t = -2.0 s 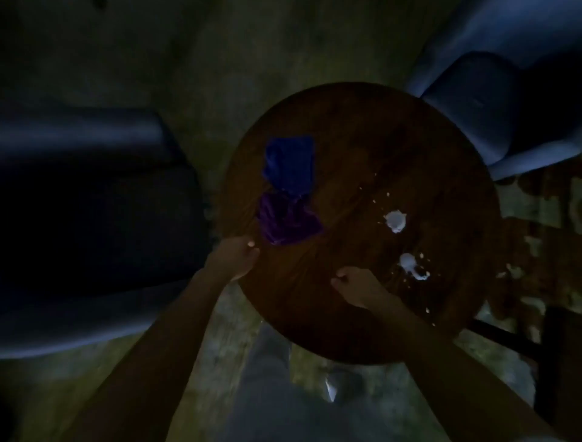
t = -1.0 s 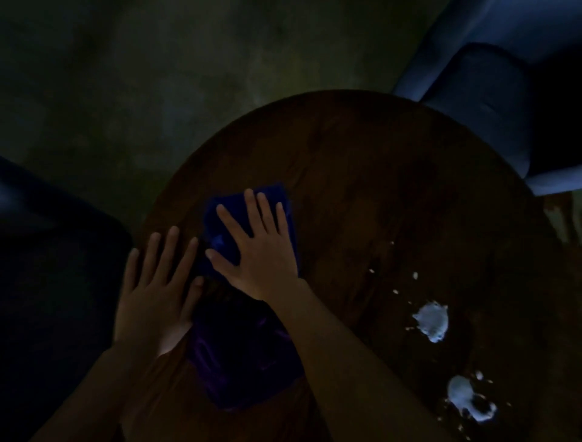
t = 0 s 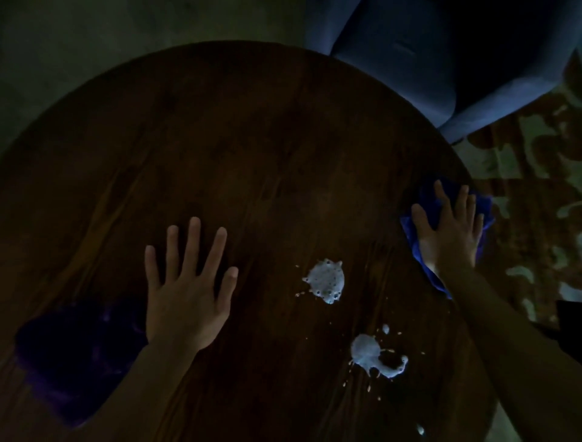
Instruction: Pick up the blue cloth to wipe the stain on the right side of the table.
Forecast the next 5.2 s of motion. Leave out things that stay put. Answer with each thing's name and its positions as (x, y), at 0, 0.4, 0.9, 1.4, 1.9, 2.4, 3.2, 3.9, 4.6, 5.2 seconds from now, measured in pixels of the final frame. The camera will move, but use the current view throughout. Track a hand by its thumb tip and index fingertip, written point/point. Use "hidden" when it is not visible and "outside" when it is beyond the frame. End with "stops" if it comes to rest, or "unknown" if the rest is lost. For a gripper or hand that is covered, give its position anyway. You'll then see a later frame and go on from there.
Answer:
blue cloth: (446, 232) (379, 186) (498, 363) (503, 371) (445, 432) (412, 410) (420, 433) (413, 423) (466, 373) (372, 441)
left hand: (232, 269)/(216, 229) (229, 269)/(214, 228) (252, 287)/(221, 251) (255, 286)/(230, 250) (254, 289)/(222, 250) stops
right hand: (417, 206)/(440, 184) (337, 208)/(336, 164) (438, 350)/(455, 318) (471, 326)/(497, 307) (386, 386)/(416, 356) (370, 394)/(382, 349) (379, 434)/(379, 383) outside/(371, 409) (412, 330)/(434, 300) outside/(321, 390)

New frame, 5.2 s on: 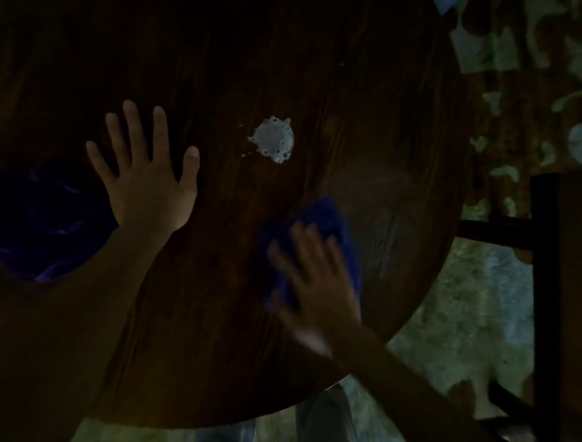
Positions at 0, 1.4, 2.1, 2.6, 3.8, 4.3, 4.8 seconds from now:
blue cloth: (312, 260) (286, 164) (275, 81) (398, 220) (413, 191) (384, 175) (330, 232)
left hand: (191, 147)/(152, 108) (182, 141)/(152, 105) stops
right hand: (272, 297)/(277, 244) (303, 199)/(263, 177) (276, 104)/(244, 74) (371, 224)/(389, 187) (385, 169)/(430, 151) (356, 187)/(360, 141) (335, 274)/(305, 236)

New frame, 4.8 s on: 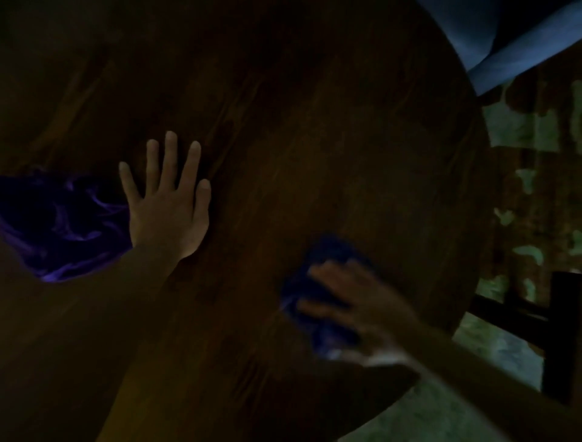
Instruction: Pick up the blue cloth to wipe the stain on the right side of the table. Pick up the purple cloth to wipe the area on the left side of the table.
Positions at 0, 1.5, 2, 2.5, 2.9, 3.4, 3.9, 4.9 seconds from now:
blue cloth: (329, 293) hidden (363, 331) (325, 358) (414, 115) (304, 296) (224, 112) (53, 126)
purple cloth: (64, 225) (64, 225) (64, 225) (64, 225) (64, 225) (64, 225) (64, 225) (235, 99)
left hand: (205, 179)/(189, 142) (205, 179)/(190, 142) (206, 179)/(191, 143) (207, 182)/(193, 145) (201, 179)/(186, 141) (198, 177)/(190, 142) outside (75, 238)/(63, 191)

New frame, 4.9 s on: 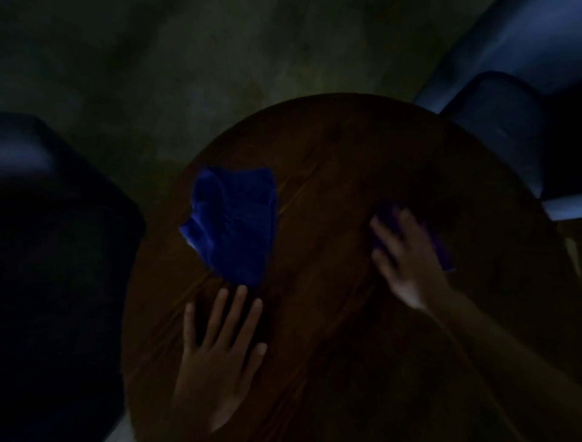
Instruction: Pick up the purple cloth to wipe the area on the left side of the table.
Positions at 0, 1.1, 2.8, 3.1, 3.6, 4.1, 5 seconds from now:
purple cloth: (409, 242) (471, 217) (576, 349) outside outside outside (465, 374)
left hand: (261, 338)/(256, 292) (297, 338)/(290, 294) (401, 313)/(396, 275) (404, 315)/(399, 277) (403, 315)/(397, 276) stops
right hand: (376, 248)/(377, 213) (443, 203)/(446, 180) (547, 321)/(543, 296) outside outside outside (466, 320)/(452, 292)

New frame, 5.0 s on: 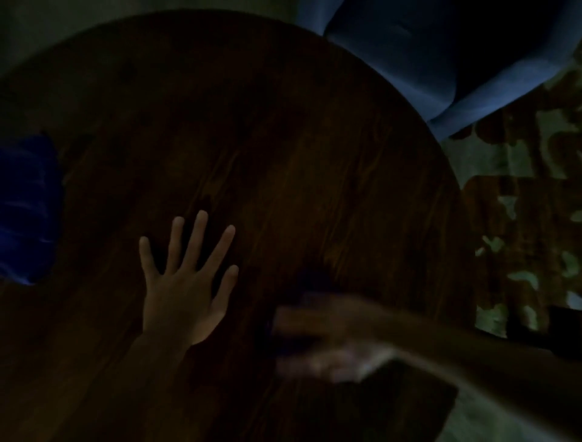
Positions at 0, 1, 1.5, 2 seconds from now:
purple cloth: (309, 314) (280, 181) (252, 171) (78, 334)
left hand: (231, 269)/(226, 228) (35, 358)/(15, 313) (18, 363)/(5, 318) outside
right hand: (307, 255)/(288, 227) (227, 189)/(226, 150) (211, 182)/(206, 148) (20, 360)/(26, 313)

